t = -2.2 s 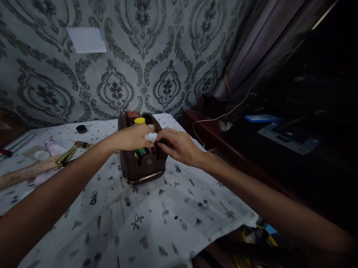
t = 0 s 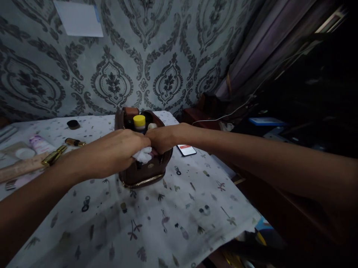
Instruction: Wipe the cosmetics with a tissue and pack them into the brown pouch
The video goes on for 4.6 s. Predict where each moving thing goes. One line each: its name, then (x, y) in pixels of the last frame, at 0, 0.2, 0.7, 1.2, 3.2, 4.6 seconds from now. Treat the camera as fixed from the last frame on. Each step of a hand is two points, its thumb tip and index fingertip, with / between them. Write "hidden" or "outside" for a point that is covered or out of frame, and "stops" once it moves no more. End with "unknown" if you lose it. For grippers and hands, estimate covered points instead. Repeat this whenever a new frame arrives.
white tissue: (143, 155) (144, 154) (152, 152) (150, 153) (136, 188) (137, 190)
brown pouch: (143, 153) (143, 153) (143, 153) (144, 154) (143, 146) (143, 145)
left hand: (130, 155)/(148, 155) (132, 154)/(150, 154) (138, 153)/(152, 153) (142, 157)/(152, 148) (113, 179)/(149, 154) (116, 181)/(150, 157)

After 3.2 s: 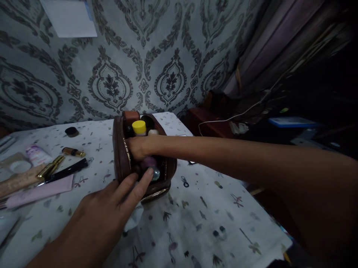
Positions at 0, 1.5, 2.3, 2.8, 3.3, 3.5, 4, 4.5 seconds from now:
white tissue: (134, 217) (136, 220) hidden hidden (135, 191) (136, 194) stops
right hand: (132, 159)/(130, 161) (147, 148)/(147, 150) (139, 151)/(136, 158) unknown

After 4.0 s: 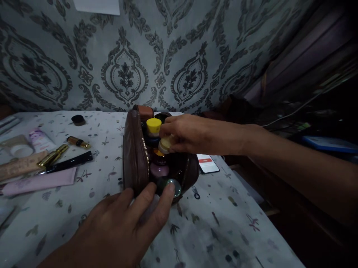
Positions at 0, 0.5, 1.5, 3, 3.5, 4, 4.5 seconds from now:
white tissue: (150, 209) (150, 209) (150, 208) hidden hidden hidden (161, 231)
green bottle: (172, 188) (171, 187) (170, 187) hidden hidden (170, 185) (171, 174)
amber jar with cream lid: (164, 146) (161, 148) (157, 145) stops
small bottle with round cream cap: hidden hidden (168, 136) (168, 164) (166, 167) (164, 170) hidden
left hand: (143, 219)/(172, 190) (139, 215)/(173, 189) (135, 212)/(173, 189) unknown
right hand: (169, 147)/(166, 144) (163, 149)/(163, 147) (173, 137)/(171, 134) (172, 165)/(159, 163) (166, 172)/(162, 175) (169, 169)/(163, 176) (187, 167)/(182, 169)

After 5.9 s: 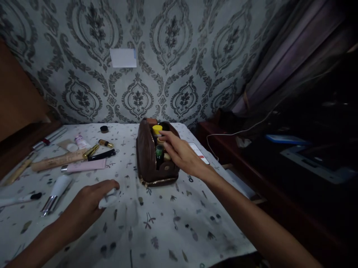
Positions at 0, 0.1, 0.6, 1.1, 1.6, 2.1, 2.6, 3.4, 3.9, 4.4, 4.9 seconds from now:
white tissue: (107, 199) (107, 203) (99, 202) (56, 192) hidden hidden hidden hidden hidden (73, 195) (80, 200)
black cosmetic tube: (102, 156) (102, 156) (102, 156) (102, 156) (102, 156) (106, 153) (99, 166) (92, 170) (92, 171) (96, 170) (95, 173)
slim beige tube with silver cap: (21, 170) (21, 170) (21, 170) (21, 170) (21, 170) (21, 170) (21, 170) (17, 168) (15, 166) (90, 174) (97, 179)
left hand: (97, 205)/(119, 192) (94, 207)/(117, 194) (90, 208)/(108, 193) (66, 186)/(69, 193) (94, 159)/(95, 157) (102, 156)/(102, 152) (100, 155)/(105, 158) (38, 161)/(40, 156) (15, 174)/(16, 170) (82, 178)/(88, 176) (94, 184)/(98, 181)
right hand: (165, 143)/(158, 133) (162, 144)/(155, 132) (160, 144)/(154, 139) (154, 143)/(152, 139) (87, 186)/(88, 186) (98, 179)/(100, 175) (99, 177)/(102, 175) (95, 179)/(105, 176) (97, 179)/(105, 174) (102, 176)/(110, 171) (104, 175)/(113, 167)

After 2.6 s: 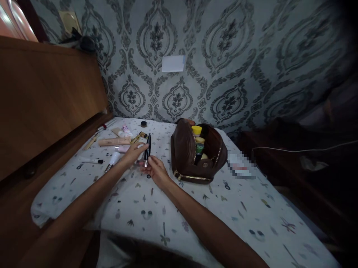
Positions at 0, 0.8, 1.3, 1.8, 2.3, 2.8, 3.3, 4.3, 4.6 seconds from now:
white tissue: hidden hidden hidden (126, 167) (131, 171) (139, 169) (155, 161) (147, 169) (142, 169)
black cosmetic tube: (148, 150) (149, 151) (150, 151) (153, 151) (152, 153) (152, 157) stops
slim beige tube with silver cap: (92, 141) (92, 140) (92, 139) (137, 155) (142, 160) (149, 166) stops
left hand: (149, 141)/(149, 146) (106, 138)/(106, 135) (92, 144)/(91, 142) (134, 156)/(135, 157) (142, 162)/(143, 162) (150, 168)/(149, 168) (159, 162)/(158, 158) (152, 173)/(154, 168) (149, 171)/(148, 167)
right hand: (148, 157)/(147, 158) (144, 159)/(148, 160) (144, 159)/(148, 159) (147, 158)/(151, 157) (149, 158)/(153, 154) (151, 162)/(150, 162) (149, 167)/(150, 170) (156, 161)/(156, 165) (158, 160)/(157, 163)

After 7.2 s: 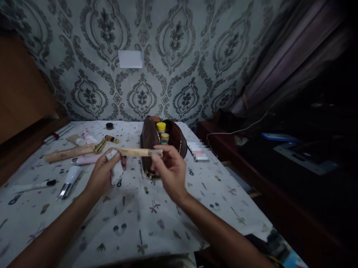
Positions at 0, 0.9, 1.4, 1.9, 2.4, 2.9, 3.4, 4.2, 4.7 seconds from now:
white tissue: (116, 167) (122, 171) (124, 173) (122, 169) (115, 165) (117, 165) (110, 158) (114, 168) (117, 175)
slim beige tube with silver cap: (139, 153) (176, 129) (172, 133) stops
white makeup brush with black bristles: (35, 186) (35, 186) (35, 186) (35, 186) (35, 186) (35, 186) (35, 186) (37, 186) (119, 172)
left hand: (121, 150)/(119, 153) (129, 165)/(129, 169) (130, 167)/(130, 173) (129, 165)/(130, 170) (122, 162)/(124, 165) (123, 163)/(124, 168) (114, 157)/(115, 159) (32, 191)/(40, 184) (110, 176)/(115, 175)
right hand: (150, 155)/(151, 151) (174, 121)/(176, 120) (170, 130)/(173, 129) (172, 132)/(171, 130) (173, 128)/(171, 126) (173, 125)/(171, 125) (132, 161)/(126, 162) (110, 185)/(109, 185) (120, 171)/(121, 169)

